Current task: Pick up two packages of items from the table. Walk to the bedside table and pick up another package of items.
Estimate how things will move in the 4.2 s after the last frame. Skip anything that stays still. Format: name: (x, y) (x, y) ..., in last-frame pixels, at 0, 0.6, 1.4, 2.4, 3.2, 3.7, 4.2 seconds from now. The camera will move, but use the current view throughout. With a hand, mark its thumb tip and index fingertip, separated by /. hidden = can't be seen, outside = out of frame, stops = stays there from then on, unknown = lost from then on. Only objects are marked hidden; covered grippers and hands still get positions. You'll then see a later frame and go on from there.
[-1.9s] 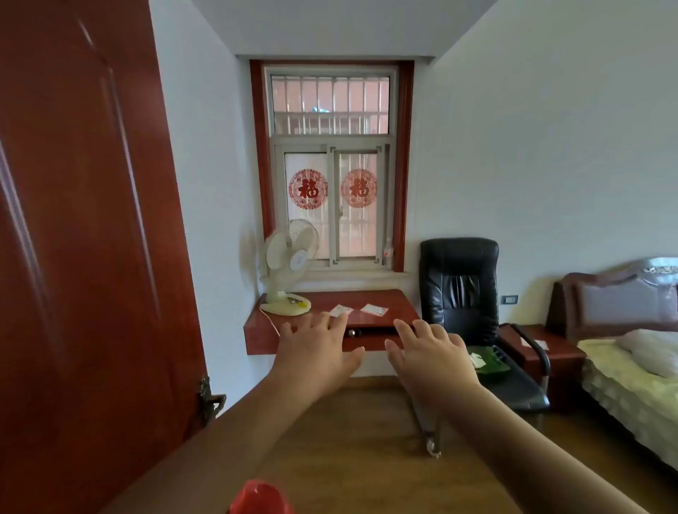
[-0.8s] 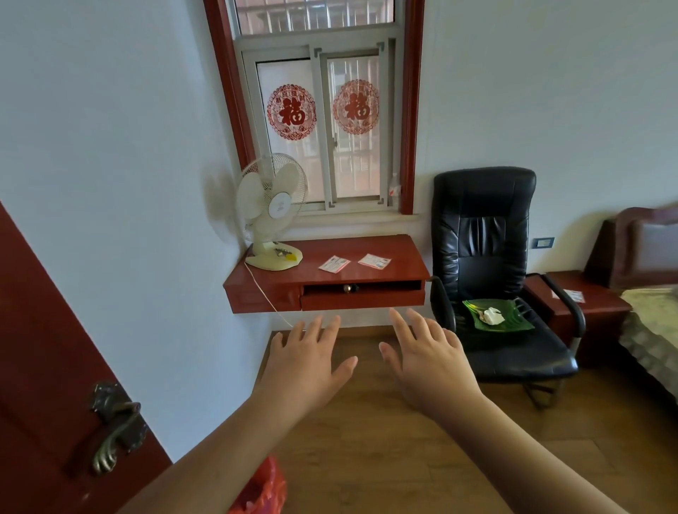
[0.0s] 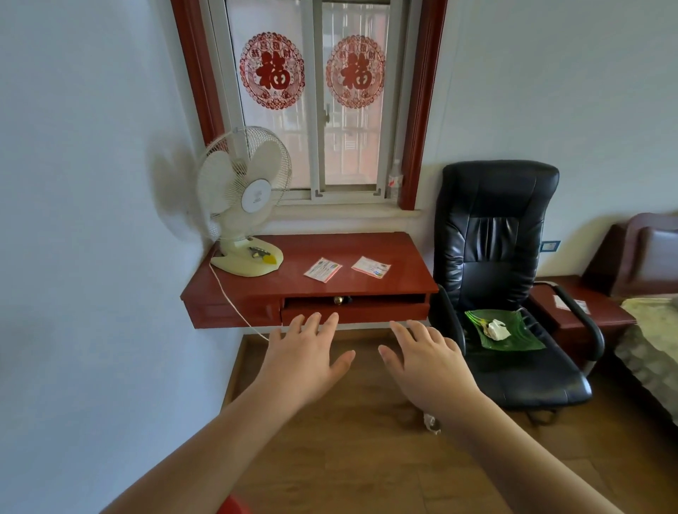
flat white and red printed packet: (323, 269) (323, 269) (323, 269) (325, 266) (326, 275) (336, 265) (350, 261)
flat white and red printed packet: (371, 267) (371, 267) (371, 267) (367, 267) (369, 272) (373, 266) (390, 275)
left hand: (352, 346)/(336, 305) (376, 271)/(359, 252) (352, 252)/(344, 244) (331, 268)/(324, 262) (330, 270)/(314, 270) (336, 259)/(334, 260) (346, 256)/(351, 256)
right hand: (379, 342)/(391, 315) (393, 272)/(397, 260) (358, 251)/(364, 245) (365, 265)/(372, 253) (367, 267)/(375, 262) (372, 260)/(371, 262) (392, 269)/(390, 269)

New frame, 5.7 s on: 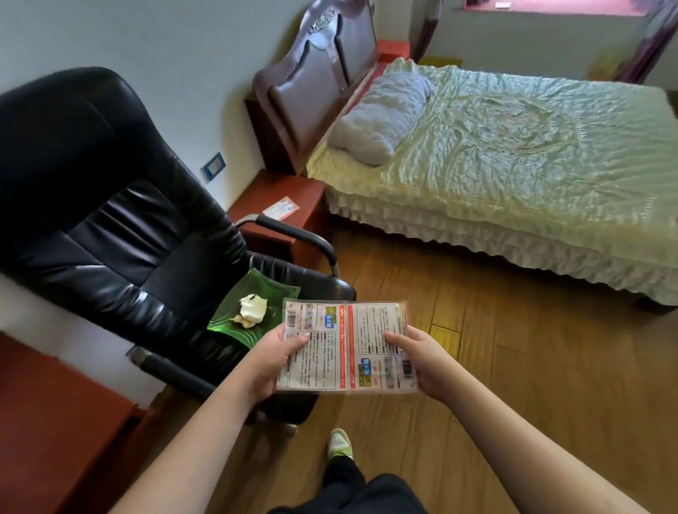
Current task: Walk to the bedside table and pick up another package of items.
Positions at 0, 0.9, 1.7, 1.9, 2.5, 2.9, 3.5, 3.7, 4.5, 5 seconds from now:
flat white and red printed packet: (314, 346) (364, 215) (366, 162) (349, 151) (322, 138) (299, 140) (263, 171) (262, 176) (285, 205) (291, 208)
flat white and red printed packet: (381, 347) (411, 215) (403, 154) (384, 139) (348, 123) (320, 121) (282, 144) (276, 153) (280, 206) (283, 214)
left hand: (306, 336)/(314, 330) (360, 206)/(364, 207) (360, 157)/(362, 156) (345, 146)/(348, 147) (317, 133)/(317, 134) (294, 138)/(293, 138) (258, 170)/(255, 171) (255, 175)/(252, 176) (281, 205)/(278, 209) (287, 208)/(283, 212)
right hand: (384, 335)/(378, 333) (415, 206)/(410, 207) (403, 145)/(397, 149) (384, 131)/(379, 136) (348, 117)/(344, 121) (317, 116)/(315, 119) (278, 141)/(276, 145) (273, 152)/(272, 155) (277, 204)/(273, 205) (282, 211)/(274, 210)

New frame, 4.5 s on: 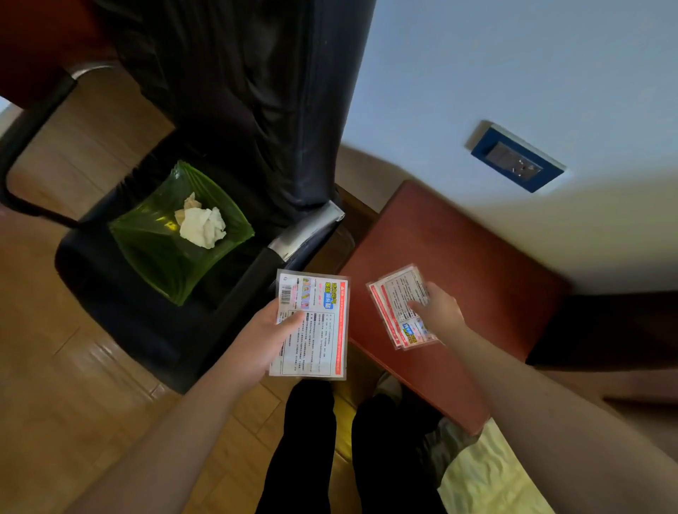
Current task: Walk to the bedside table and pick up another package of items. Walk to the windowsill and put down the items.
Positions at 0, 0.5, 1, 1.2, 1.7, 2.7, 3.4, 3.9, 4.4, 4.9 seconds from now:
flat white and red printed packet: (310, 324) (303, 337) (308, 345) (309, 343) (309, 345) (299, 476) outside outside hidden hidden
flat white and red printed packet: (406, 307) (400, 309) (399, 311) (401, 312) (409, 325) outside hidden hidden hidden hidden
left hand: (305, 313)/(312, 303) (298, 326)/(305, 314) (305, 334)/(310, 325) (307, 331)/(311, 322) (303, 329)/(313, 317) (301, 443)/(339, 427) outside unknown
right hand: (409, 302)/(416, 293) (402, 308)/(419, 292) (401, 310)/(429, 294) (403, 309)/(427, 297) (403, 325)/(407, 315) outside unknown

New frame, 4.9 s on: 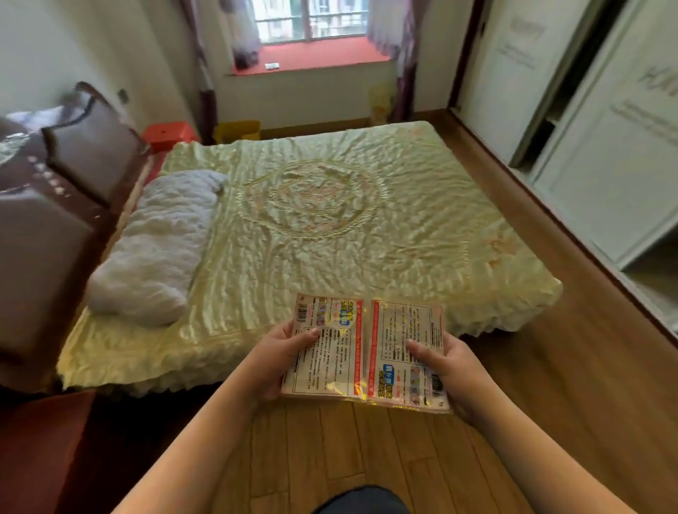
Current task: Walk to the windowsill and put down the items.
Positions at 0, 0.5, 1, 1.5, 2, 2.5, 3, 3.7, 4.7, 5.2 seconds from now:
flat white and red printed packet: (324, 347) (492, 333) (577, 275) outside outside outside outside outside (594, 84) (558, 64)
flat white and red printed packet: (407, 354) (577, 371) (658, 319) outside outside outside outside outside (624, 88) (586, 64)
left hand: (319, 334)/(326, 328) (490, 318)/(491, 317) (578, 261)/(579, 266) outside outside outside outside outside (593, 76)/(588, 82) (557, 57)/(553, 62)
right hand: (407, 346)/(404, 335) (583, 365)/(575, 354) (668, 314)/(661, 311) outside outside outside outside outside (628, 82)/(619, 86) (588, 60)/(582, 64)

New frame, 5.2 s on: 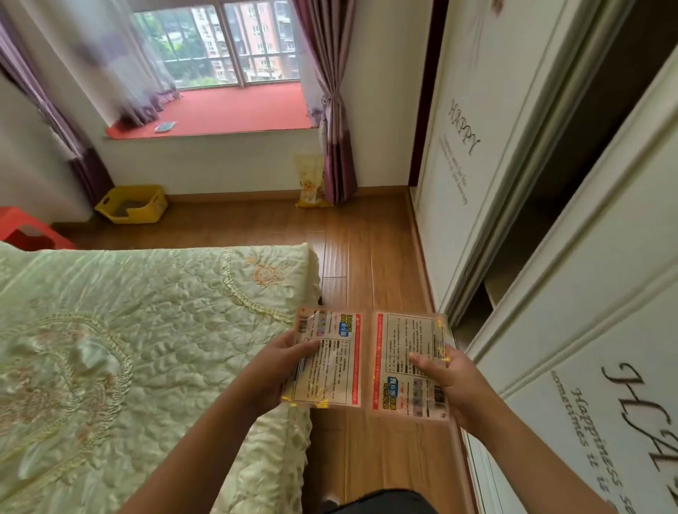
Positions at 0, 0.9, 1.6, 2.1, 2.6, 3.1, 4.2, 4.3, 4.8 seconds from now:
flat white and red printed packet: (325, 357) (319, 206) (331, 154) (301, 128) (291, 112) (275, 97) (194, 101) (190, 98) (162, 91)
flat white and red printed packet: (410, 366) (370, 209) (371, 157) (336, 121) (323, 109) (301, 91) (214, 87) (209, 84) (183, 83)
left hand: (318, 344)/(326, 339) (316, 198)/(320, 199) (329, 147)/(331, 149) (299, 121)/(301, 126) (289, 106)/(290, 111) (272, 93)/(273, 96) (190, 98)/(192, 100) (186, 94)/(187, 97) (157, 87)/(159, 91)
right hand: (411, 362)/(410, 352) (367, 200)/(368, 205) (371, 152)/(370, 153) (335, 114)/(335, 120) (322, 104)/(320, 107) (300, 85)/(298, 90) (211, 83)/(210, 86) (206, 80)/(205, 83) (180, 79)/(180, 84)

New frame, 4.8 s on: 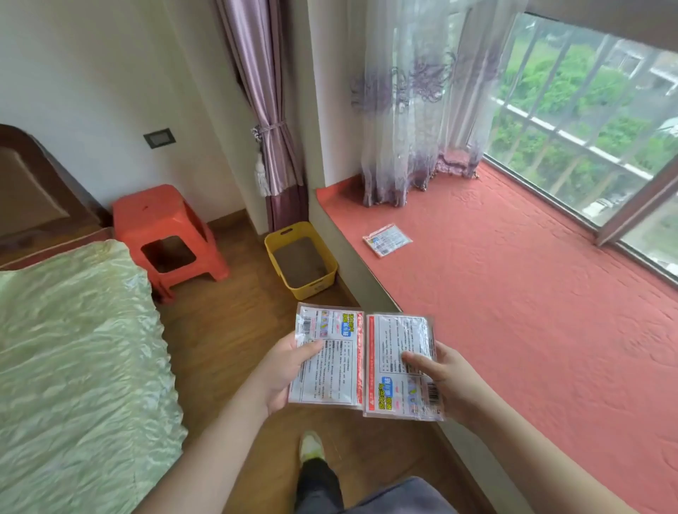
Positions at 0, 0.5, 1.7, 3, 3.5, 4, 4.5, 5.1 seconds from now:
flat white and red printed packet: (327, 355) (282, 257) (359, 178) hidden hidden hidden hidden hidden
flat white and red printed packet: (402, 366) (333, 258) (391, 191) (380, 230) (385, 238) stops
left hand: (323, 341)/(330, 336) (279, 247)/(287, 246) (363, 170)/(368, 175) (384, 220)/(387, 225) (381, 224)/(382, 226) stops
right hand: (402, 356)/(399, 348) (332, 249)/(333, 250) (399, 184)/(394, 183) (390, 235)/(388, 234) (395, 244)/(393, 245) (400, 249)/(398, 250) (398, 251)/(402, 254) (394, 244)/(406, 252)

